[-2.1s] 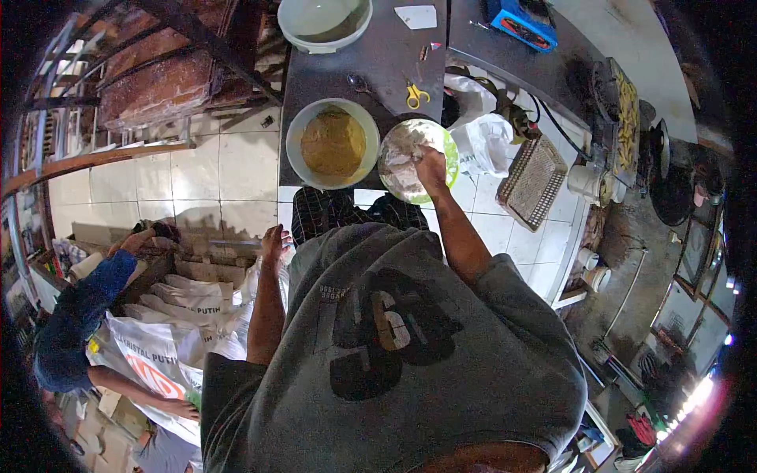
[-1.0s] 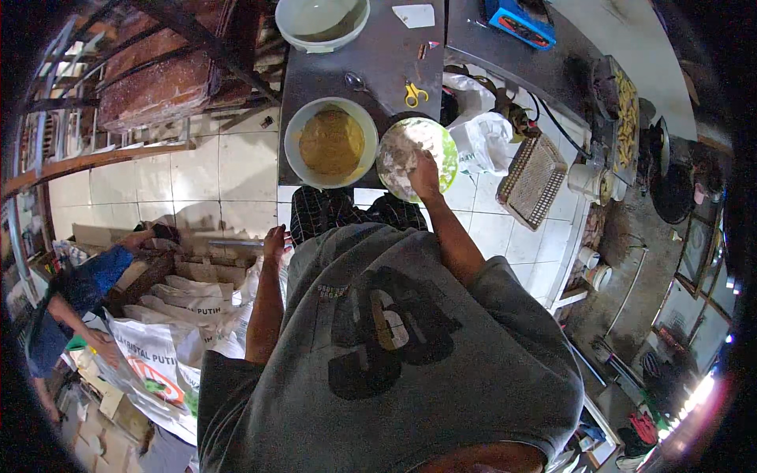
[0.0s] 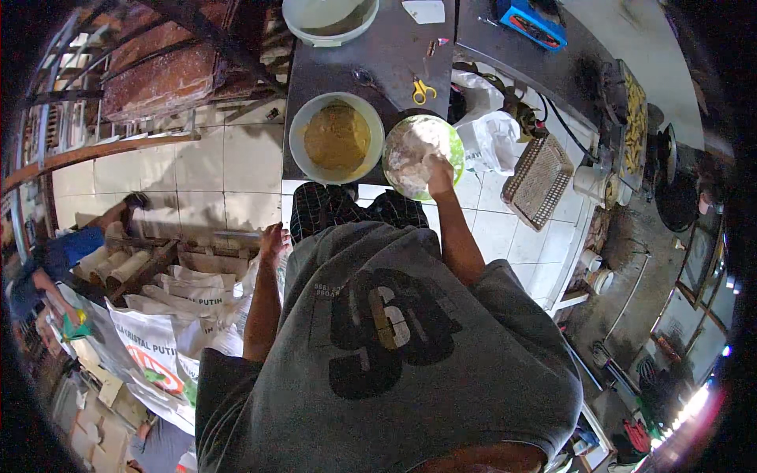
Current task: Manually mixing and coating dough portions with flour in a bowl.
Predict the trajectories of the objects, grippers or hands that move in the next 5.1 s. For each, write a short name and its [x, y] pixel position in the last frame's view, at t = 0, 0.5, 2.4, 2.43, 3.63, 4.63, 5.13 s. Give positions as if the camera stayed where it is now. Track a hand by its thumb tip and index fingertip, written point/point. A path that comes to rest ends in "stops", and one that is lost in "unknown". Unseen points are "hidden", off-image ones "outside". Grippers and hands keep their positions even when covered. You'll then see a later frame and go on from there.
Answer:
left hand: [280, 223]/[281, 225] [283, 228]/[285, 227] [285, 219]/[286, 219] [286, 221]/[286, 222] [282, 220]/[283, 222] [284, 195]/[288, 194] [308, 174]/[309, 180]
right hand: [426, 161]/[428, 151] [392, 160]/[394, 132] [428, 147]/[424, 143] [415, 146]/[411, 140] [408, 171]/[417, 154] [328, 162]/[318, 145] [332, 166]/[331, 156]

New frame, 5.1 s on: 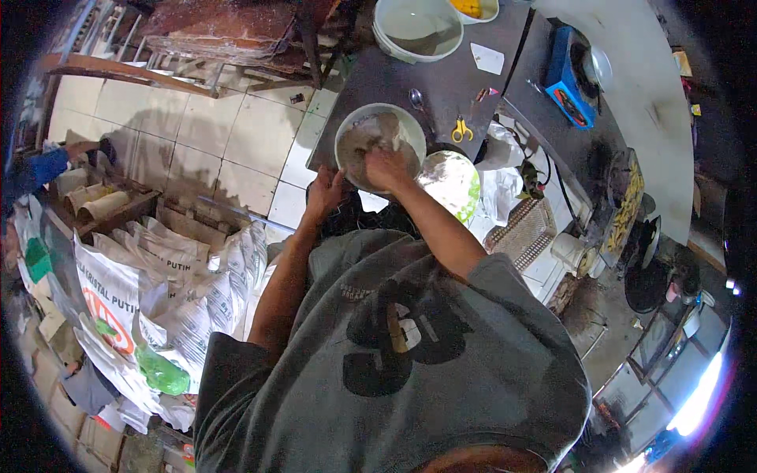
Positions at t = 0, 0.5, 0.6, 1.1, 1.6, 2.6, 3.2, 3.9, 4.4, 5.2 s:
left hand: [344, 171]/[340, 176] [353, 173]/[341, 158] [355, 173]/[343, 153] [359, 188]/[351, 179] [371, 195]/[371, 197] [343, 173]/[336, 175] [350, 176]/[340, 172] [346, 172]/[335, 156] [360, 182]/[352, 177] [349, 172]/[340, 161]
right hand: [369, 171]/[369, 161] [388, 154]/[387, 137] [380, 151]/[382, 136] [377, 166]/[374, 151] [368, 166]/[366, 155] [361, 164]/[365, 157] [380, 144]/[384, 129] [367, 149]/[372, 139] [382, 150]/[387, 135] [382, 155]/[387, 139]

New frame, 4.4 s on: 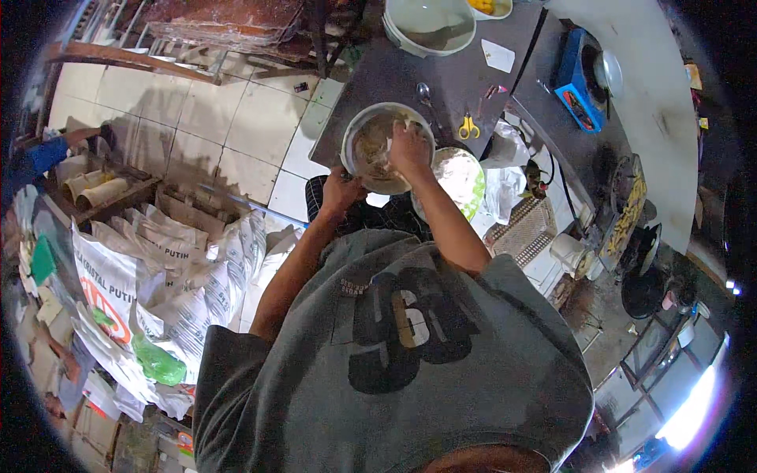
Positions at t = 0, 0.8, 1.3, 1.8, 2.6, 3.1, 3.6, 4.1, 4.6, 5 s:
yellow-brown dough: [380, 147] [379, 149] [380, 147] [388, 142] [387, 144] [396, 141] [398, 144] [392, 146] stops
left hand: [363, 176]/[355, 169] [352, 164]/[344, 154] [365, 180]/[357, 178] [357, 170]/[350, 162] [360, 160]/[348, 155] [373, 171]/[370, 170] [368, 166]/[361, 167] [365, 153]/[353, 146] [362, 152]/[359, 144] [364, 152]/[363, 144]
right hand: [387, 144]/[392, 128] [387, 149]/[392, 132] [389, 153]/[385, 140] [379, 167]/[378, 163] [396, 162]/[391, 151] [385, 173]/[385, 168] [378, 150]/[382, 141] [404, 158]/[410, 144] [397, 155]/[400, 139] [403, 155]/[409, 131]

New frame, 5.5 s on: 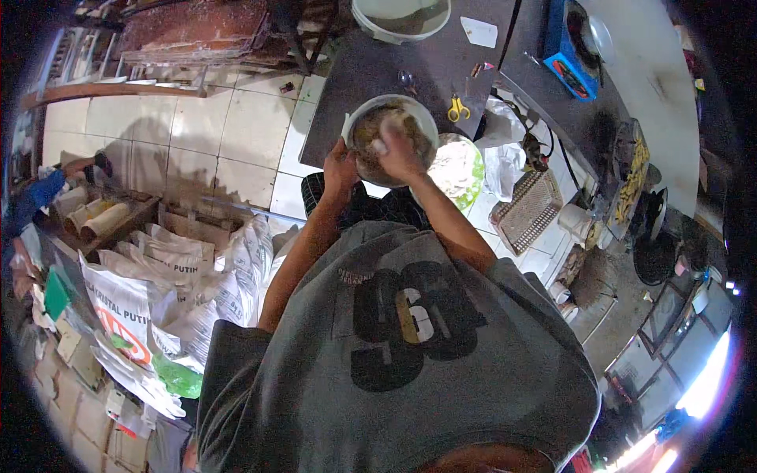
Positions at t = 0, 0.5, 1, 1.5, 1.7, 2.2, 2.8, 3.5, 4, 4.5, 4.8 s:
pale plastic mixing bowl with dough: [393, 141] [393, 140] [391, 140] [389, 139] [398, 139] [379, 147] [383, 142] [392, 142] [378, 142] [389, 146] [383, 141]
left hand: [357, 146]/[358, 140] [356, 149]/[357, 140] [354, 150]/[353, 144] [349, 149]/[341, 138] [358, 144]/[349, 132] [345, 129]/[341, 120] [335, 122]/[316, 113] [356, 118]/[350, 112] [342, 145]/[322, 140] [349, 153]/[344, 138] [342, 129]/[342, 115]
right hand: [383, 145]/[389, 126] [373, 150]/[377, 140] [381, 131]/[381, 131] [385, 152]/[382, 145] [376, 152]/[374, 142] [377, 158]/[377, 152] [385, 149]/[382, 136] [376, 145]/[373, 133] [373, 148]/[373, 135] [373, 143]/[377, 134] [381, 149]/[381, 143]

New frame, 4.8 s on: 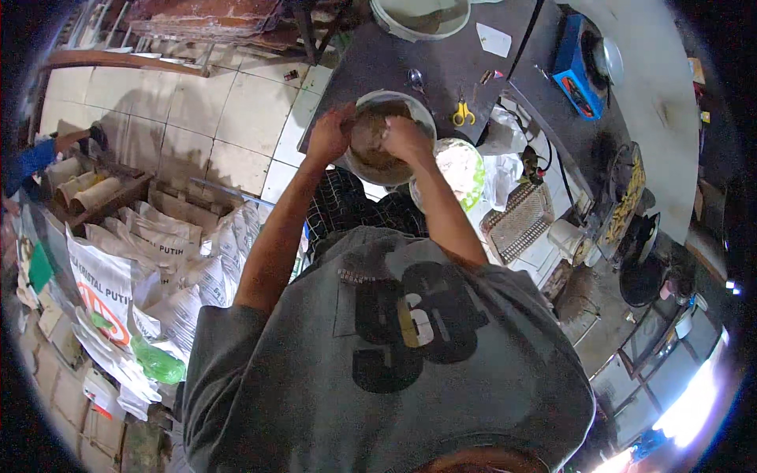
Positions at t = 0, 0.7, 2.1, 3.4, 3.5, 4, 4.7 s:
left hand: [349, 121]/[351, 107] [352, 154]/[337, 146] [365, 111]/[355, 110] [350, 130]/[335, 122] [360, 169]/[352, 168] [354, 145]/[349, 147] [360, 144]/[354, 148]
right hand: [385, 146]/[386, 140] [381, 124]/[389, 113] [385, 147]/[389, 138] [383, 147]/[381, 136] [382, 135]/[380, 126] [381, 143]/[384, 135] [385, 143]/[393, 132]

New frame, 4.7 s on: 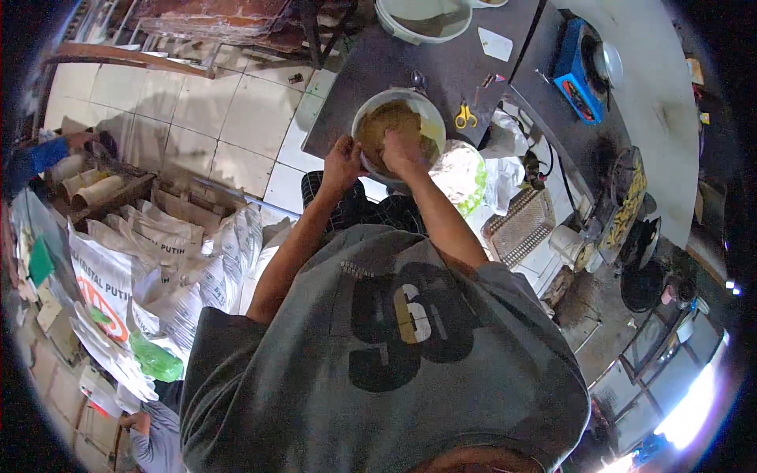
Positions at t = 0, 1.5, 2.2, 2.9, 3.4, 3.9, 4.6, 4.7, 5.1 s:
left hand: [361, 145]/[356, 149] [320, 183]/[320, 185] [446, 191]/[446, 169] [446, 175]/[445, 154] [455, 180]/[451, 162] [456, 169]/[448, 158] [424, 138]/[419, 145] [416, 133]/[411, 134] [382, 131]/[381, 121]
right hand: [386, 144]/[393, 133] [416, 147]/[411, 122] [514, 195]/[501, 182] [518, 187]/[506, 180] [513, 190]/[500, 184] [515, 194]/[504, 187] [502, 171]/[493, 166] [498, 167]/[490, 163] [497, 162]/[484, 158]

